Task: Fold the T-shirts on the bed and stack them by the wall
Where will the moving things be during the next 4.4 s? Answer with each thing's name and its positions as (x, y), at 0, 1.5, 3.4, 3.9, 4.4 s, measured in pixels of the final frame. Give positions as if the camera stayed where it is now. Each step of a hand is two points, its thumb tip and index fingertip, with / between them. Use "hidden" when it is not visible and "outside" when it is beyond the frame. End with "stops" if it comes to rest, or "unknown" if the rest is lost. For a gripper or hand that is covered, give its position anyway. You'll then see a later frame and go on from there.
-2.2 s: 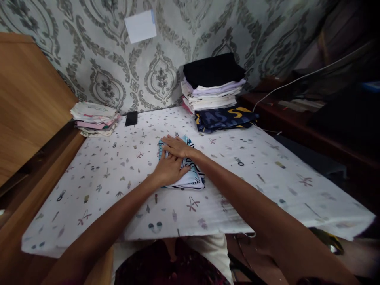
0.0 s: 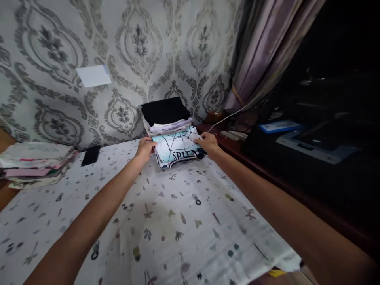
white printed T-shirt: (36, 154) (36, 154) (36, 154) (37, 150) (27, 144)
left hand: (157, 144)/(152, 140) (179, 153)/(170, 143) (70, 154)/(70, 150) (52, 154)/(56, 155) (5, 129)/(0, 128)
right hand: (193, 141)/(198, 140) (181, 145)/(185, 140) unknown

